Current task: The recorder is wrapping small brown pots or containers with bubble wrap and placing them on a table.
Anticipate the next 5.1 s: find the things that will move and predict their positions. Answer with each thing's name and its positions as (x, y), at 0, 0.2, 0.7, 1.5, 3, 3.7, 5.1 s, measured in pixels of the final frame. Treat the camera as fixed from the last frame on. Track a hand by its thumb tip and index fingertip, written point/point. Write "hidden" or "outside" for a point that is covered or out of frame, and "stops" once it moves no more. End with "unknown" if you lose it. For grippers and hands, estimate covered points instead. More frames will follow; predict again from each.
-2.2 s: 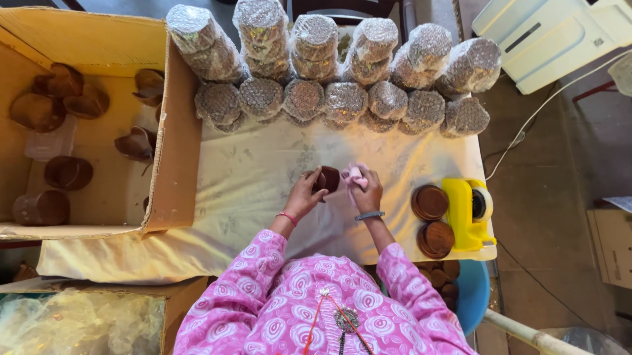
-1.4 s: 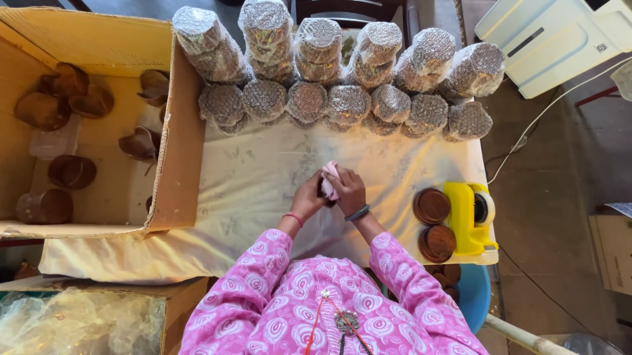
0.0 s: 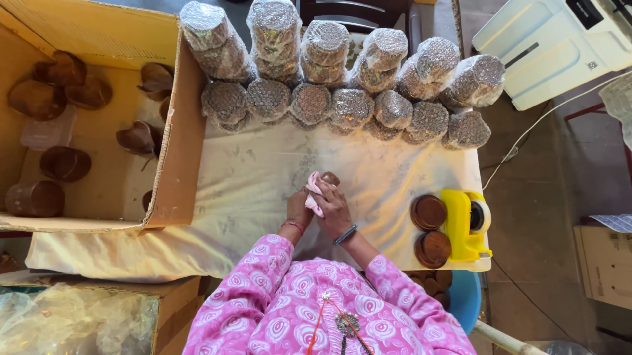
small brown pot: (328, 182) (319, 193) (324, 191) (322, 179) (328, 194) (332, 185) (314, 199)
pink cloth: (314, 193) (330, 179) (338, 186) (333, 184) (337, 179) (353, 181) (326, 179)
left hand: (316, 194)/(313, 189) (315, 196)/(311, 191) (335, 207)/(325, 174) (323, 196)/(319, 173) (334, 204)/(329, 188) (331, 199)/(327, 177) (322, 212)/(314, 188)
right hand: (316, 201)/(312, 186) (324, 182)/(324, 170) (334, 186)/(336, 176) (332, 193)/(332, 180) (335, 173)/(334, 167) (342, 178)/(348, 169) (324, 192)/(327, 176)

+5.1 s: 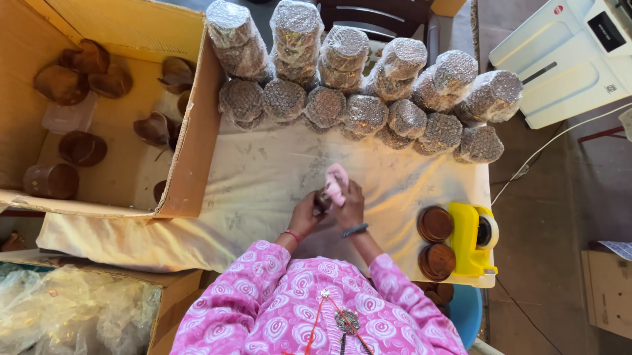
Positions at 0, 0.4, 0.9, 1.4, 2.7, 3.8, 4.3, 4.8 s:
small brown pot: (322, 202) (327, 192) (326, 183) (339, 186) (318, 187) hidden (329, 185) (329, 180)
pink cloth: (336, 183) (345, 187) (336, 185) hidden (357, 215) (336, 167) (333, 162) (342, 171)
left hand: (329, 216)/(322, 191) (331, 205)/(321, 178) (326, 189)/(317, 172) (339, 188)/(335, 170) (317, 199)/(309, 188) (325, 184)/(332, 181) (326, 183)/(331, 179) (322, 188)/(329, 185)
right hand: (332, 196)/(336, 181) (344, 186)/(348, 178) (326, 196)/(335, 174) (343, 198)/(341, 184) (361, 216)/(379, 196) (331, 185)/(332, 170) (334, 163)/(338, 157) (343, 174)/(344, 170)

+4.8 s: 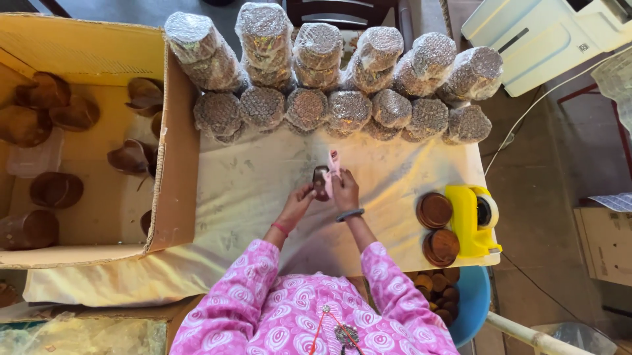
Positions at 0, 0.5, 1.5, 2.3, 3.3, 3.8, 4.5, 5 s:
pink cloth: (333, 172) (339, 197) (330, 191) (349, 198) (335, 188) (344, 206) (318, 184) (325, 218)
left hand: (316, 191)/(322, 187) (322, 204)/(323, 194) (326, 215)/(324, 210) (325, 196)/(330, 192) (319, 207)/(321, 202) (323, 207)/(323, 201) (319, 208)/(320, 205) (317, 188)/(322, 189)
right hand: (334, 174)/(335, 170) (344, 200)/(345, 193) (324, 198)/(335, 174) (351, 199)/(356, 187) (333, 189)/(333, 186) (342, 208)/(344, 204) (322, 192)/(320, 176) (324, 218)/(326, 212)

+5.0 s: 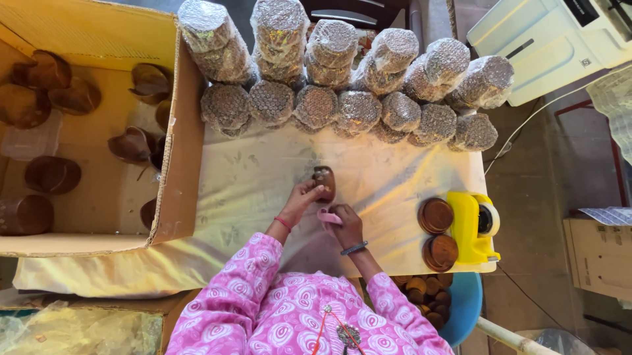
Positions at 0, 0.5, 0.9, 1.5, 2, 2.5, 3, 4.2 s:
pink cloth: (329, 217) (326, 180) (329, 176) (340, 174) (336, 187) (322, 200) (323, 198) (332, 181)
left hand: (322, 186)/(326, 187) (325, 199)/(329, 193) (331, 196)/(330, 191) (311, 190)/(316, 181) (307, 188)/(300, 173) (307, 179)/(326, 178) (310, 174)/(328, 178) (312, 162)/(318, 152)
right hand: (328, 217)/(330, 211) (329, 185)/(330, 168) (328, 175)/(331, 161) (337, 172)/(341, 166) (323, 189)/(329, 189) (319, 197)/(320, 188) (318, 198)/(316, 189) (330, 184)/(328, 180)

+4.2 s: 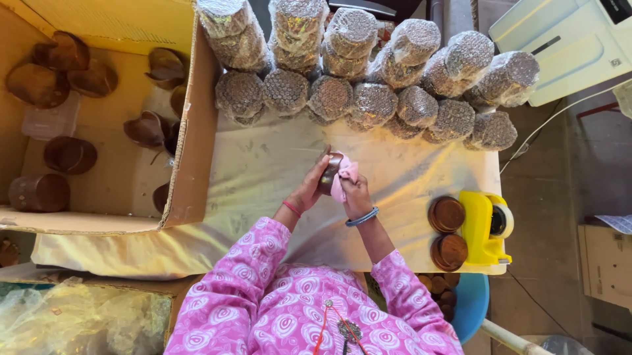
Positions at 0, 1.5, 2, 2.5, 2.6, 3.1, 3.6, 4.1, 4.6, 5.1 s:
small brown pot: (331, 175) (337, 191) (333, 182) (325, 176) (322, 176) (333, 186) (334, 184) (328, 187) (331, 190) (333, 192)
pink cloth: (345, 177) (352, 177) (335, 201) (346, 198) (363, 190) (358, 181) (333, 188) (333, 184) (323, 206) (332, 206)
left hand: (325, 156)/(332, 146) (335, 170)/(346, 179) (336, 170)/(341, 169) (311, 162)/(324, 159) (306, 162)/(321, 156) (325, 171)/(337, 172) (325, 168)/(336, 166) (325, 178)/(331, 163) (329, 174)/(338, 176) (329, 173)/(338, 173)
right hand: (342, 179)/(341, 175) (348, 180)/(354, 167) (343, 199)/(336, 185) (348, 199)/(349, 194) (357, 193)/(359, 186) (354, 181)/(358, 172) (332, 191)/(333, 176) (334, 189)/(334, 176) (326, 206)/(324, 202) (330, 206)/(327, 205)

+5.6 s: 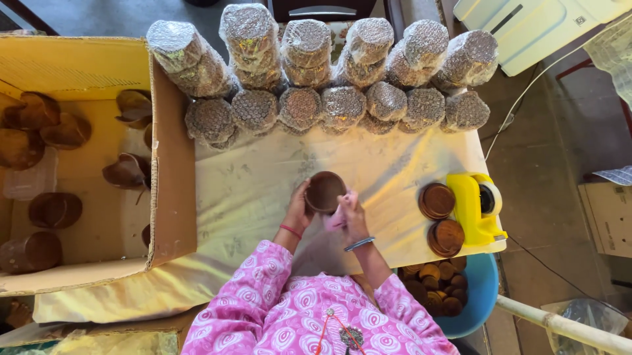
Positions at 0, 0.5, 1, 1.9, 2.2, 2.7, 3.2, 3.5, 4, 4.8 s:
small brown pot: (325, 192) (333, 193) (325, 180) (334, 178) (329, 176) (331, 184) (326, 189) (325, 204) (323, 193) (328, 191)
pink cloth: (337, 215) (347, 201) (351, 204) (380, 195) (335, 179) (335, 163) (333, 173) (334, 197) (327, 182) (337, 188)
left hand: (307, 179)/(317, 178) (327, 181)/(330, 183) (347, 192)/(337, 190) (333, 181)/(332, 184) (328, 188)/(330, 178) (328, 191)/(328, 182) (320, 204)/(322, 199) (330, 223)/(326, 217) (325, 211)/(332, 206) (327, 213)/(332, 206)
right hand: (343, 199)/(344, 196) (343, 201)/(349, 190) (343, 202)/(347, 197) (376, 197)/(380, 186) (332, 195)/(335, 177) (331, 162)/(332, 158) (332, 174)/(333, 166) (333, 196)/(334, 187) (323, 190)/(325, 177) (332, 197)/(338, 182)

